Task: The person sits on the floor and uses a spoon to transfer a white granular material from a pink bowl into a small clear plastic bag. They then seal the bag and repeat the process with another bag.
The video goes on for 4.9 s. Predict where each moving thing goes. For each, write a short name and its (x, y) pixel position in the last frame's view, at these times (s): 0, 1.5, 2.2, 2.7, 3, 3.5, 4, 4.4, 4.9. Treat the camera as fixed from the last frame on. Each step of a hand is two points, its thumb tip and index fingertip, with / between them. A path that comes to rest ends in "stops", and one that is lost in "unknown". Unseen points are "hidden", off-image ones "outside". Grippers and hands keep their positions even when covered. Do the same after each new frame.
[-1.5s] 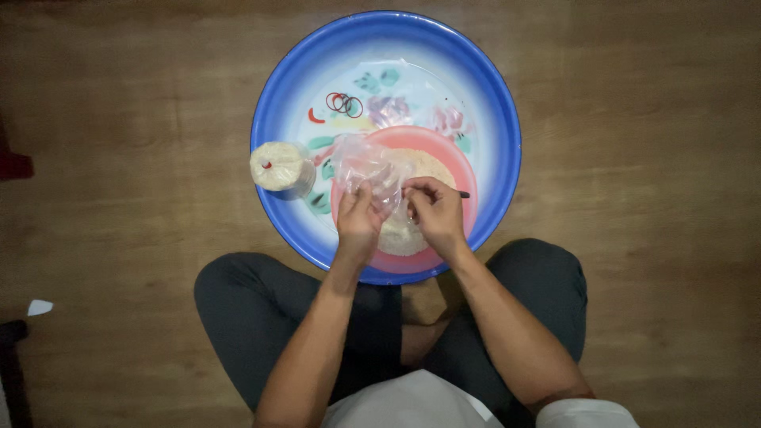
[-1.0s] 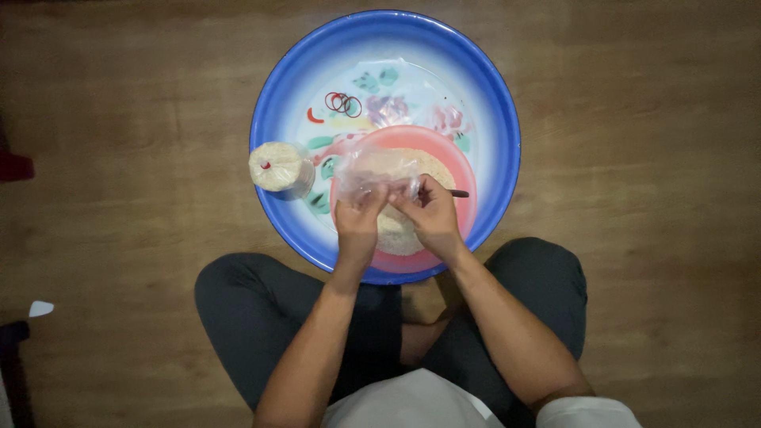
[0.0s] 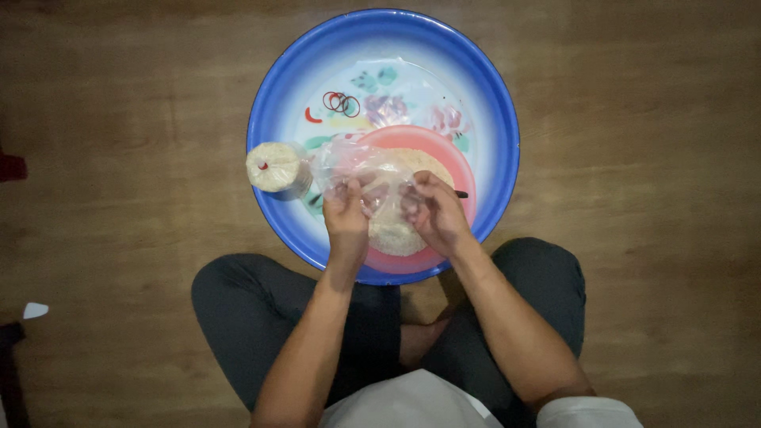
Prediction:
empty clear plastic bag: (363, 172) (361, 169) (358, 170) (371, 171) (363, 164) (355, 166) (362, 169) (365, 168) (386, 214)
left hand: (353, 183)/(359, 171) (378, 181)/(372, 177) (349, 176)/(345, 169) (359, 190)/(355, 183) (376, 185)/(380, 177) (355, 181)/(358, 162) (355, 176)/(367, 164) (339, 180)/(351, 175) (366, 198)/(372, 190)
right hand: (418, 186)/(418, 182) (401, 200)/(414, 192) (415, 187)/(410, 182) (406, 190)/(411, 182) (389, 205)/(404, 185) (406, 198)/(426, 178) (409, 190)/(420, 167) (434, 182)/(450, 167) (406, 186)/(409, 177)

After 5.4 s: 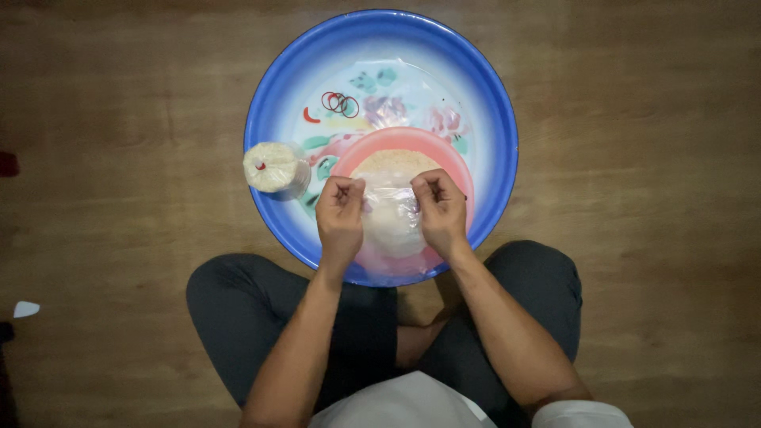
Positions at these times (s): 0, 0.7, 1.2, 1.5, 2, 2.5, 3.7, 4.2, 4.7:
empty clear plastic bag: (390, 220) (391, 218) (393, 218) (393, 217) (395, 215) (398, 202) (389, 193) (393, 179) (396, 154)
left hand: (360, 181)/(360, 190) (383, 189)/(366, 191) (379, 185)/(374, 192) (387, 189)/(373, 185) (381, 183)/(375, 191) (382, 201)/(386, 181) (367, 182)/(361, 173) (391, 196)/(380, 168) (389, 176)/(371, 138)
right hand: (415, 181)/(414, 185) (401, 189)/(408, 184) (415, 182)/(421, 187) (413, 186)/(419, 175) (423, 176)/(408, 175) (410, 187)/(407, 175) (407, 193)/(418, 156) (422, 183)/(419, 173) (411, 187)/(430, 148)

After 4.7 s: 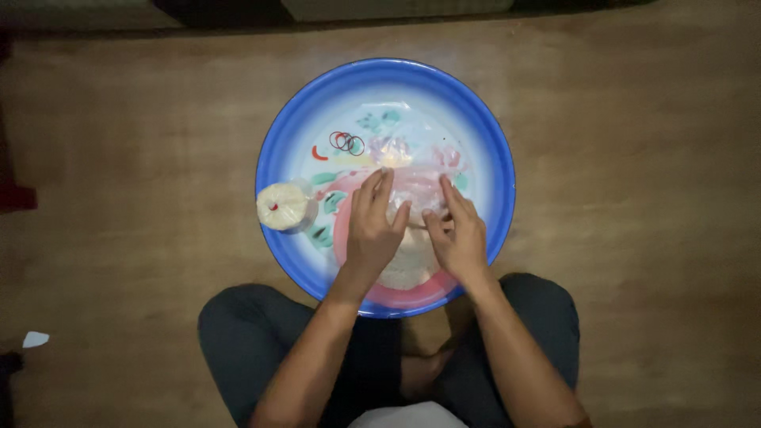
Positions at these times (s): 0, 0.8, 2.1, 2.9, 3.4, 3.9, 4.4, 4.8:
empty clear plastic bag: (413, 184) (411, 163) (413, 163) (385, 143) stops
plastic bag filled with white grains: (285, 207) (285, 207) (285, 207) (304, 199) (312, 201) (320, 211) (327, 214) (329, 215)
red rubber band: (274, 206) (274, 206) (274, 206) (274, 206) (295, 211) (315, 216) (320, 222) hidden
left hand: (406, 205)/(390, 170) (392, 164)/(386, 131) (375, 169)/(387, 150) (297, 211)/(284, 191) (307, 203)/(305, 195) (318, 216)/(314, 211) (313, 218)/(315, 212) (331, 228)/(325, 215)
right hand: (426, 215)/(444, 178) (437, 169)/(434, 136) (442, 179)/(446, 145) (320, 220)/(315, 199) (316, 205)/(309, 194) (328, 218)/(322, 208) (326, 226)/(328, 212) (328, 220)/(331, 215)

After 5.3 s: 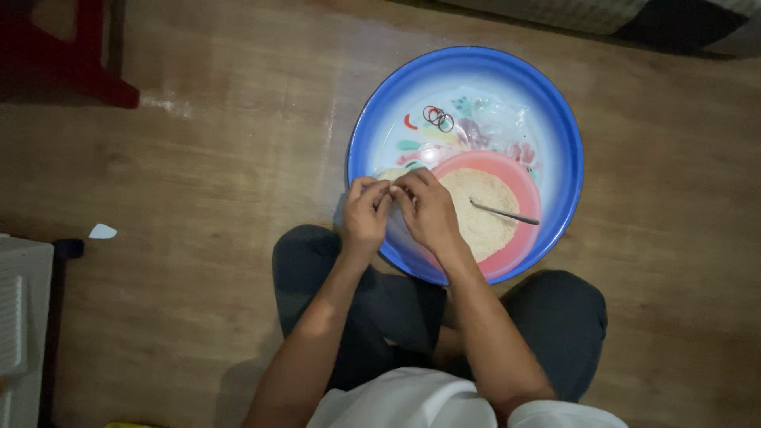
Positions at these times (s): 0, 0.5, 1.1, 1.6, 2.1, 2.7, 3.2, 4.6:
plastic bag filled with white grains: (391, 187) (390, 188) (392, 187) (431, 189) (451, 192) (444, 193) stops
red rubber band: hidden hidden (402, 182) (456, 183) (488, 186) (486, 186) hidden (493, 179)
left hand: (388, 195)/(388, 182) (394, 194)/(390, 184) (387, 193)/(384, 184) (425, 194)/(424, 188) (442, 199)/(446, 190) (446, 195)/(438, 182) (443, 192)/(443, 182) (440, 181)/(442, 176)
right hand: (393, 189)/(395, 187) (401, 175)/(401, 177) (400, 195)/(401, 174) (433, 200)/(450, 167) (454, 199)/(467, 176) (452, 197)/(459, 176) (458, 189)/(459, 188) (452, 184)/(455, 188)

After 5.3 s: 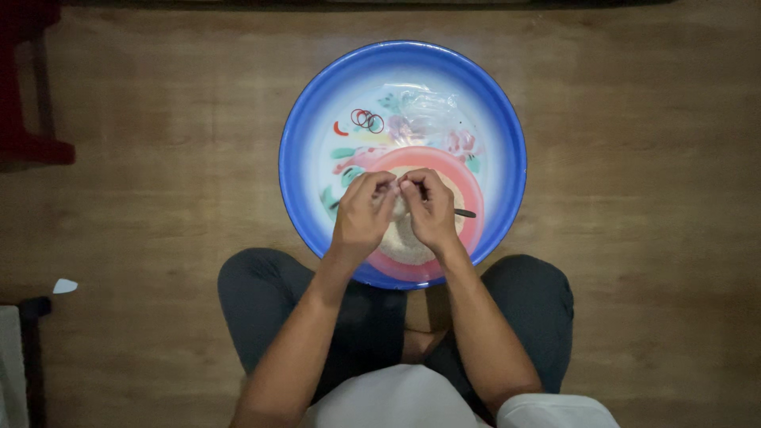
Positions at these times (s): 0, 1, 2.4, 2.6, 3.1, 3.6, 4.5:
left hand: (395, 190)/(390, 177) (398, 198)/(393, 183) (389, 184)/(388, 179) (390, 182)/(389, 178) (398, 197)/(394, 189) (378, 182)/(378, 178) (396, 198)/(397, 188)

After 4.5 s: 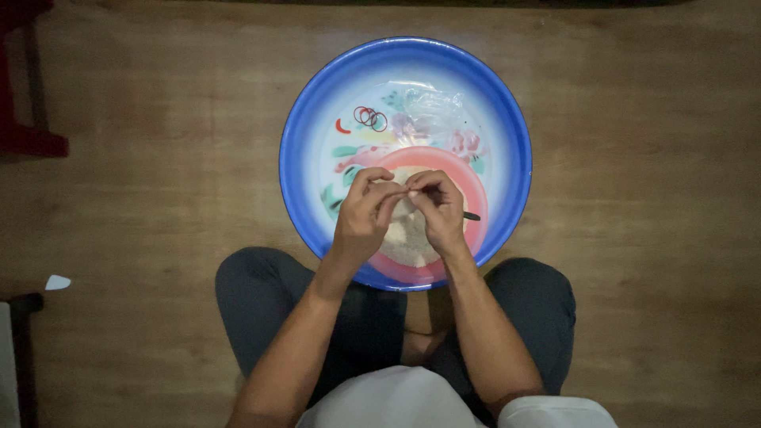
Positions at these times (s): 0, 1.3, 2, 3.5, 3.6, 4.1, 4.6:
plastic bag filled with white grains: (401, 201) (398, 201) (417, 213) (417, 218) (415, 215) (410, 204) (411, 206)
red rubber band: (407, 190) (394, 185) (393, 159) (375, 134) stops
left hand: (399, 196)/(401, 186) (383, 186)/(385, 180) (374, 161)/(377, 153) (413, 211)/(411, 206) (411, 210)/(410, 206) (406, 211)/(404, 209) (396, 209)/(395, 209)
right hand: (413, 193)/(416, 187) (409, 188)/(414, 185) (415, 158)/(411, 149) (421, 212)/(421, 199) (422, 209)/(421, 198) (416, 212)/(416, 204) (428, 210)/(430, 206)

